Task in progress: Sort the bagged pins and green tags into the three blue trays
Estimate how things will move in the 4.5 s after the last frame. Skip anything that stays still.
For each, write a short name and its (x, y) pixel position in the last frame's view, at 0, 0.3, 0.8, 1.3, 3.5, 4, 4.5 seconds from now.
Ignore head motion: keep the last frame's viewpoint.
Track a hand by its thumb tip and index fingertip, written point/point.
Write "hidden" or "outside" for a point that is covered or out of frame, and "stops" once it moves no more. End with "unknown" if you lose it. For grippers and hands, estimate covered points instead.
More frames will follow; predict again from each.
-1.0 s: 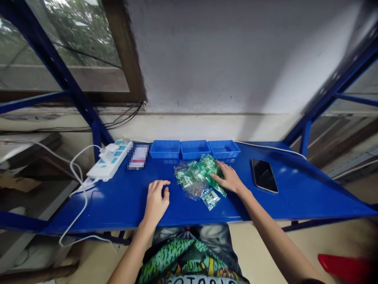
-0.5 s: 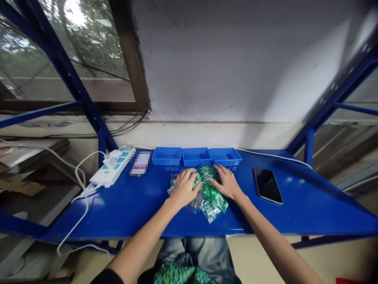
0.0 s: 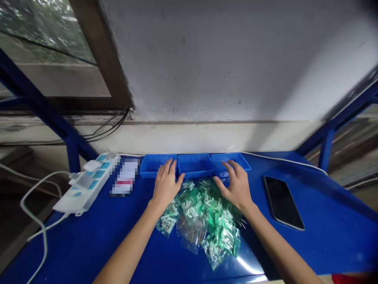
small clear bag of pins: hidden hidden hidden hidden (203, 184) (194, 192) (200, 185)
left hand: (183, 174)/(179, 162) (182, 173)/(183, 167) (180, 182)/(183, 180) (179, 189)/(173, 184) unknown
right hand: (216, 180)/(221, 166) (205, 173)/(209, 162) (224, 176)/(220, 169) (216, 187)/(207, 181) (207, 187)/(202, 184) (203, 197)/(196, 196) (207, 195)/(201, 186)

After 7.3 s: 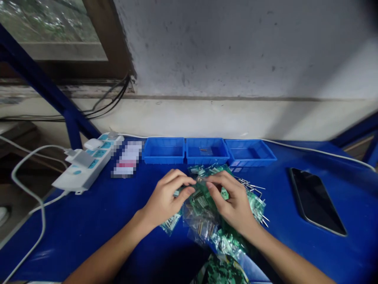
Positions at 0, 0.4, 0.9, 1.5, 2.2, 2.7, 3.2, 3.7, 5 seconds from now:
small clear bag of pins: (201, 182) (196, 177) (236, 152) hidden hidden hidden hidden hidden hidden
small bag of green tags: hidden hidden (173, 202) (177, 187) (192, 182) (164, 142) (162, 153) stops
small clear bag of pins: hidden hidden hidden hidden hidden (178, 188) (177, 186) (193, 188) (260, 125)
left hand: (190, 189)/(195, 186) (188, 180)/(189, 177) (179, 179)/(183, 173) (175, 180)/(170, 181) (180, 179)/(190, 189) (160, 153)/(161, 146) (176, 189)/(176, 186) (184, 198)/(194, 206) (191, 208)/(184, 201)
right hand: (209, 186)/(203, 183) (204, 197)/(194, 186) (242, 157)/(240, 153) (221, 167)/(219, 170) (208, 193)/(198, 189) (213, 179)/(211, 176) (214, 180)/(211, 181) (198, 190)/(198, 193) (256, 143)/(257, 135)

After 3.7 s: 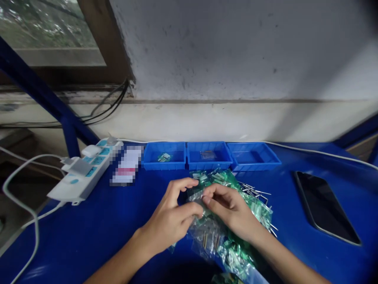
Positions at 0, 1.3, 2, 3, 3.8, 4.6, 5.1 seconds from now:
small clear bag of pins: (198, 197) (271, 129) (201, 155) hidden hidden hidden hidden
small clear bag of pins: hidden hidden (196, 190) (204, 190) (313, 135) (214, 152) (214, 152)
small clear bag of pins: hidden hidden hidden hidden hidden (176, 191) (195, 194)
left hand: (188, 206)/(199, 216) (195, 216)/(188, 208) (194, 202)/(200, 205) (189, 195)/(196, 190) (181, 204)/(189, 187) (173, 191)/(178, 185) (193, 203)/(195, 213)
right hand: (203, 198)/(202, 201) (265, 147)/(266, 139) (202, 185)/(202, 200) (215, 177)/(215, 189) (269, 152)/(253, 162) (206, 188)/(203, 183) (201, 189)/(204, 211)

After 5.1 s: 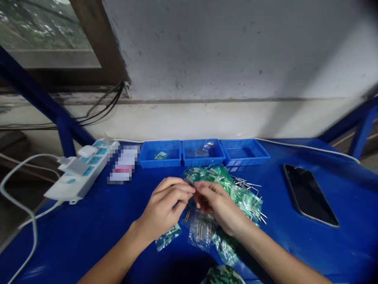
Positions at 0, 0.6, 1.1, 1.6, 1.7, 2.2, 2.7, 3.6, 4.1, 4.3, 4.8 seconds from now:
small clear bag of pins: (191, 185) (187, 185) (194, 187) (216, 151) (219, 145) (204, 148) hidden hidden hidden hidden hidden
small clear bag of pins: hidden hidden hidden (173, 191) (173, 191) (172, 188) (183, 191) (184, 178) (210, 163) (294, 136) (204, 152)
left hand: (189, 194)/(191, 202) (179, 176)/(189, 192) (178, 185)/(186, 186) (168, 191)/(171, 176) (168, 194)/(171, 180) (170, 190)/(174, 185) (176, 188)/(182, 196) (181, 183)/(185, 187) (184, 187)/(191, 181) (195, 197)/(198, 196) (197, 191)/(193, 191)
right hand: (196, 181)/(199, 200) (203, 189)/(194, 185) (200, 177)/(194, 191) unknown

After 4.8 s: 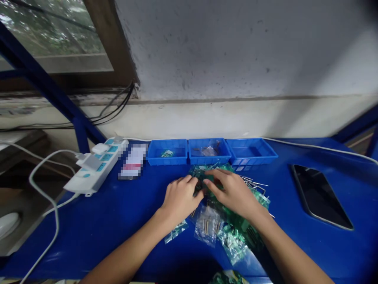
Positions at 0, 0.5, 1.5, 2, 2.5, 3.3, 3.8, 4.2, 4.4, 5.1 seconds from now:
small clear bag of pins: (199, 188) (193, 178) (193, 181) (200, 182) (260, 142) hidden hidden hidden hidden hidden
small clear bag of pins: hidden hidden hidden hidden (206, 212) (199, 183) (189, 172) (200, 189) (238, 147) (203, 151)
left hand: (201, 190)/(197, 189) (188, 179)/(189, 179) (184, 172)/(196, 183) (197, 189)/(202, 187) (199, 215)/(206, 210) (189, 187)/(195, 186) (189, 178)/(192, 180) (189, 187)/(203, 185) (196, 191)/(204, 183) (198, 198)/(202, 198)
right hand: (207, 181)/(204, 176) (207, 174)/(207, 183) (205, 192)/(196, 190) (205, 177)/(205, 185) (255, 153)/(251, 146) (200, 183)/(204, 186) (200, 189)/(193, 182) (208, 172)/(209, 180) (255, 145)/(253, 145) (217, 161)/(216, 159)

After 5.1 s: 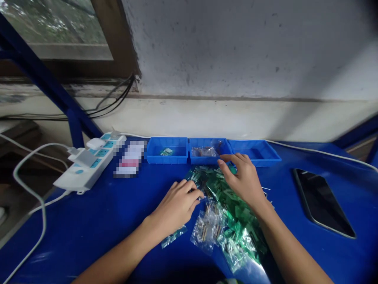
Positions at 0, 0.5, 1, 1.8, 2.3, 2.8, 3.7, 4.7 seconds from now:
small clear bag of pins: (201, 197) (198, 189) (205, 173) (223, 161) (208, 151) hidden hidden hidden
small clear bag of pins: hidden hidden hidden hidden (199, 210) (179, 183) (198, 176) (207, 151)
small clear bag of pins: hidden hidden hidden hidden (197, 229) (197, 229) (197, 229) (183, 186)
left hand: (200, 200)/(204, 200) (191, 184)/(193, 186) (196, 183)/(201, 184) (199, 189)/(205, 177) (199, 206)/(199, 208) (188, 180)/(188, 182) (190, 180)/(196, 175) (192, 185)/(194, 184)
right hand: (221, 161)/(220, 160) (212, 170)/(210, 176) (211, 176)/(206, 177) (231, 162)/(229, 167) (220, 183)/(212, 172) (218, 238)/(212, 239) (206, 181)/(203, 184) (213, 174)/(208, 179)

